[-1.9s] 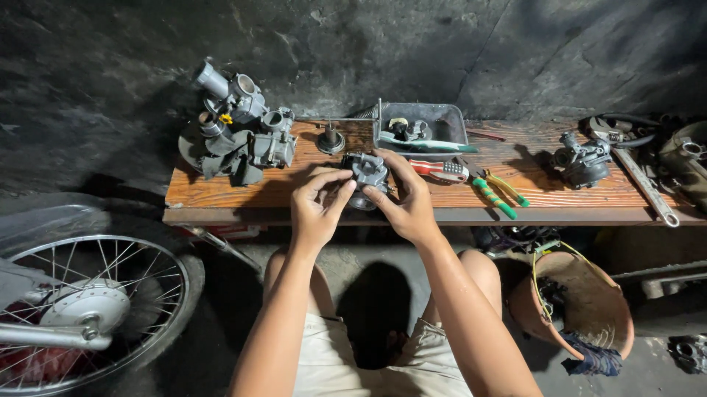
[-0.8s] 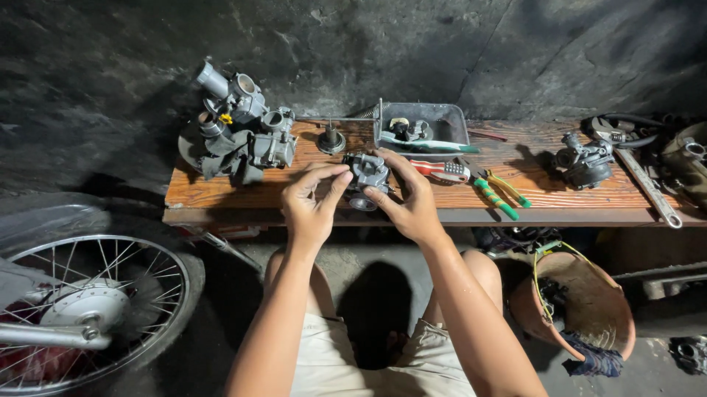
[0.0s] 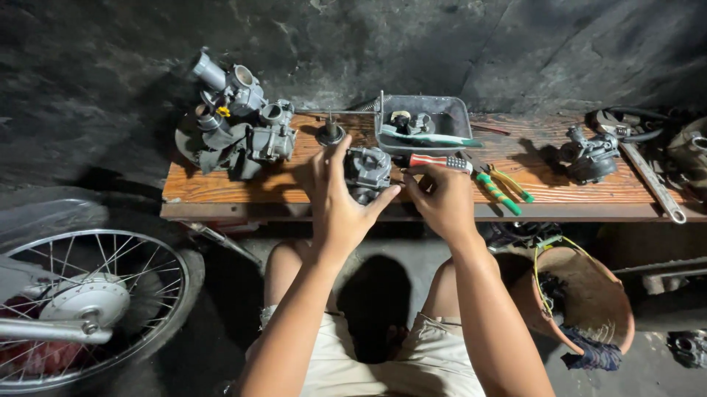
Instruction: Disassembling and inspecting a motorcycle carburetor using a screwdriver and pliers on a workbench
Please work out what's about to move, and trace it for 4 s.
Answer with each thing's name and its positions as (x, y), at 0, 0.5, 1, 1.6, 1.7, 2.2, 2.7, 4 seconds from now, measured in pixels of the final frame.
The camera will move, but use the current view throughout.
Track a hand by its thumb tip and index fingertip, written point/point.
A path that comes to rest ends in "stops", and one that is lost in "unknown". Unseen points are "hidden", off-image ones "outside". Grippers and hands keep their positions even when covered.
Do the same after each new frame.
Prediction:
grey metal carburetor body: (366, 176) (354, 179) (356, 178) (356, 174) (356, 172) (346, 162) stops
grey metal float bowl cover: (372, 165) (359, 167) (356, 166) (356, 164) (356, 161) (356, 154) (363, 161) (363, 164)
screwdriver with stars-and-stripes handle: (439, 162) (439, 162) (439, 162) (436, 165) (436, 165) (447, 160) (433, 173) (426, 174)
left hand: (396, 187)/(350, 137) (364, 199)/(347, 138) (344, 193)/(362, 137) (380, 185)/(356, 142) (375, 182)/(355, 142) (359, 176)/(353, 136) (355, 181)/(364, 148) (354, 186)/(363, 151)
right hand: (407, 175)/(407, 171) (385, 189)/(385, 174) (385, 191)/(390, 171) (442, 177)/(461, 157) (441, 181)/(457, 158) (463, 168)/(469, 151) (452, 167)/(451, 161) (450, 166)/(444, 152)

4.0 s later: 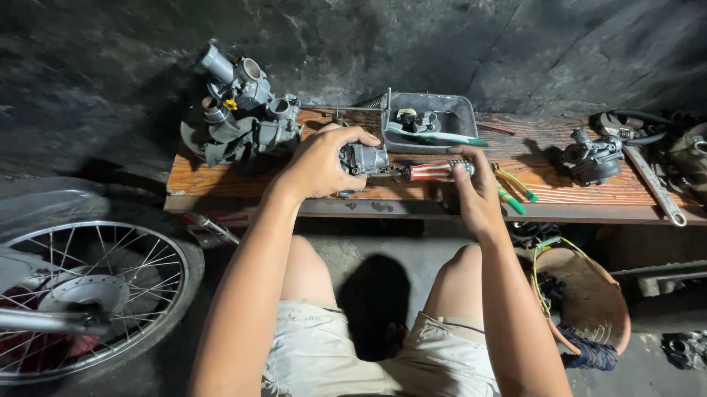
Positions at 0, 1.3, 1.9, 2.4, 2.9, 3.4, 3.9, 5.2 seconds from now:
right hand: (459, 163)/(453, 150) (465, 165)/(464, 143) (447, 180)/(461, 148) (464, 166)/(463, 146) (449, 179)/(462, 147) (453, 170)/(461, 145) (462, 168)/(458, 148) (449, 172)/(464, 138)

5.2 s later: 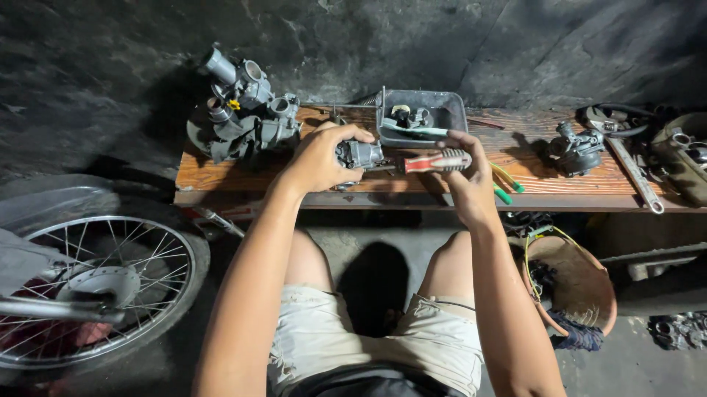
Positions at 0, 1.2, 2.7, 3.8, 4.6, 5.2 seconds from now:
grey metal carburetor body: (349, 158) (350, 155) (345, 155) (346, 170) stops
grey metal float bowl cover: (368, 154) (368, 153) (365, 152) (369, 147) (462, 117) (458, 111)
left hand: (362, 175)/(368, 143) (364, 172)/(371, 142) (359, 172)/(366, 140) (364, 174)/(356, 139) (363, 181)/(339, 146) (363, 188)/(343, 150)
right hand: (440, 166)/(454, 133) (457, 150)/(455, 147) (372, 188)/(379, 184) (356, 160)/(375, 133) (446, 125)/(468, 110) (447, 121)/(468, 94)

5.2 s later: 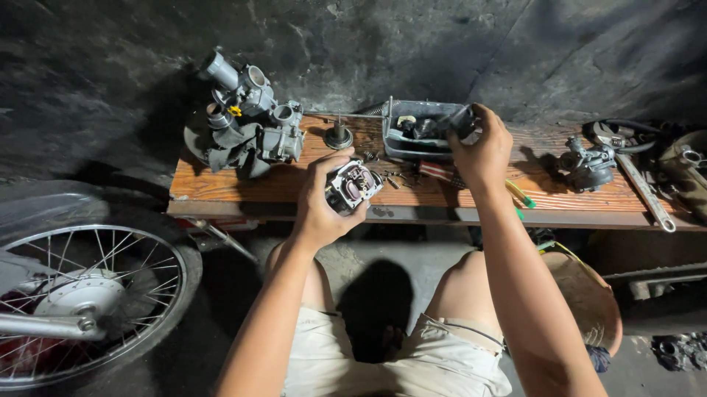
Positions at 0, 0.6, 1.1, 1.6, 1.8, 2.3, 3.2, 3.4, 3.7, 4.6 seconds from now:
left hand: (367, 202)/(347, 162) (363, 207)/(348, 177) (361, 207)/(348, 175) (345, 203)/(343, 182) (347, 197)/(347, 187) (349, 192)/(347, 187) (344, 181)/(336, 187) (344, 180)/(335, 186) (343, 179)/(337, 187) (345, 182)/(345, 181)
right hand: (452, 134)/(474, 106) (360, 193)/(364, 167) (356, 190)/(365, 172) (356, 195)/(369, 179) (353, 201)/(369, 182) (353, 204)/(373, 180) (352, 199)/(368, 181) stops

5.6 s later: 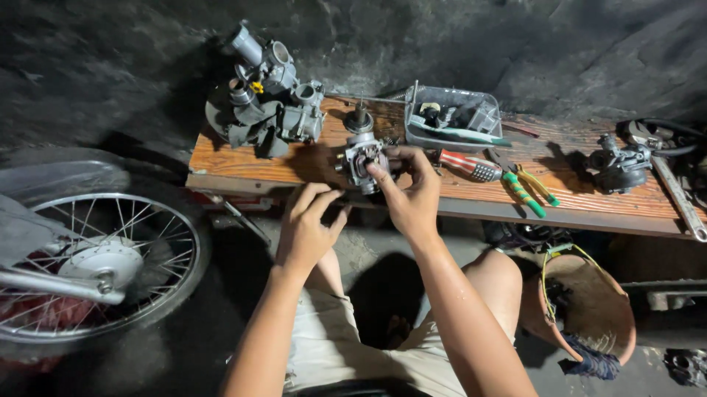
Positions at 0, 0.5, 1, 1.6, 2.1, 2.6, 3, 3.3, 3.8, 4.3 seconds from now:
grey metal carburetor body: (365, 163) (354, 152) (365, 149) (361, 157) (329, 184) (326, 182) (335, 164) (353, 164) (366, 172) (368, 174)
left hand: (345, 208)/(342, 195) (339, 197)/(340, 195) (385, 185)/(385, 183) (378, 171)/(351, 147) (343, 209)/(300, 186) (342, 203)/(304, 175) (354, 180)/(324, 143) (370, 184)/(353, 140) (381, 195)/(363, 147) (381, 197)/(364, 150)
right hand: (369, 166)/(388, 153) (366, 149)/(378, 137) (402, 183)/(401, 181) (411, 158)/(409, 146) (374, 148)/(378, 143) (353, 125)/(354, 126) (352, 104)/(347, 93) (388, 116)/(387, 117) (384, 159)/(385, 156) (387, 160)/(386, 157)

